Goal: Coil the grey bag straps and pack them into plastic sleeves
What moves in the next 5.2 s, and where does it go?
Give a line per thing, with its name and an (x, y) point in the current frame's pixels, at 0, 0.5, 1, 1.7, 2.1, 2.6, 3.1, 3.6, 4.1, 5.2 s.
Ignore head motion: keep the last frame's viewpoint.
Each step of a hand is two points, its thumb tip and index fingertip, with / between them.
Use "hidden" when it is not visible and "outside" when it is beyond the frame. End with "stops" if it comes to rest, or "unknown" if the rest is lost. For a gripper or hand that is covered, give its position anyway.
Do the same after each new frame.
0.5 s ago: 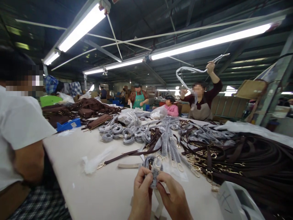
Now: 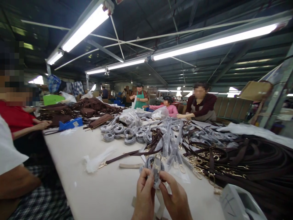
coiled strap in plastic sleeve with gold clasps: (155, 167) (155, 169) (154, 169) (154, 169) (154, 169) (153, 171) (151, 172) (122, 155) (130, 176) outside
left hand: (153, 173)/(152, 181) (153, 174)/(151, 180) (153, 173)/(154, 178) (154, 181)/(149, 181) (153, 179)/(156, 181) (153, 175)/(153, 175) (156, 178)/(153, 172) (118, 152)/(119, 153) (125, 168)/(125, 170) (148, 210)/(146, 219)
right hand: (162, 183)/(159, 176) (162, 183)/(156, 179) (160, 183)/(157, 182) (161, 183)/(156, 185) (161, 183)/(156, 186) (160, 181)/(158, 181) (158, 180)/(161, 189) (179, 171)/(178, 170) outside (175, 212)/(153, 198)

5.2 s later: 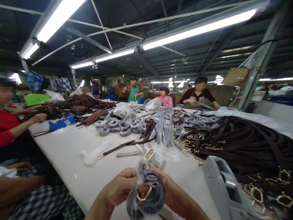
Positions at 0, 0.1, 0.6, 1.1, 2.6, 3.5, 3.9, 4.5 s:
coiled strap in plastic sleeve with gold clasps: (146, 194) (146, 194) (152, 187) (156, 187) (161, 187) (166, 218) (157, 208) (145, 192)
left hand: (141, 181)/(140, 189) (141, 183)/(142, 191) (150, 178)/(150, 185) (154, 177)/(155, 184) (151, 161)/(153, 166) (164, 202)/(165, 201) (152, 198)/(158, 194) (137, 175)/(142, 182)
right hand: (163, 179)/(146, 174) (158, 185)/(147, 180) (155, 176)/(153, 174) (162, 184)/(158, 178) (165, 184)/(165, 185) (165, 202)/(154, 188) (150, 192)/(138, 165) (150, 182)/(141, 163)

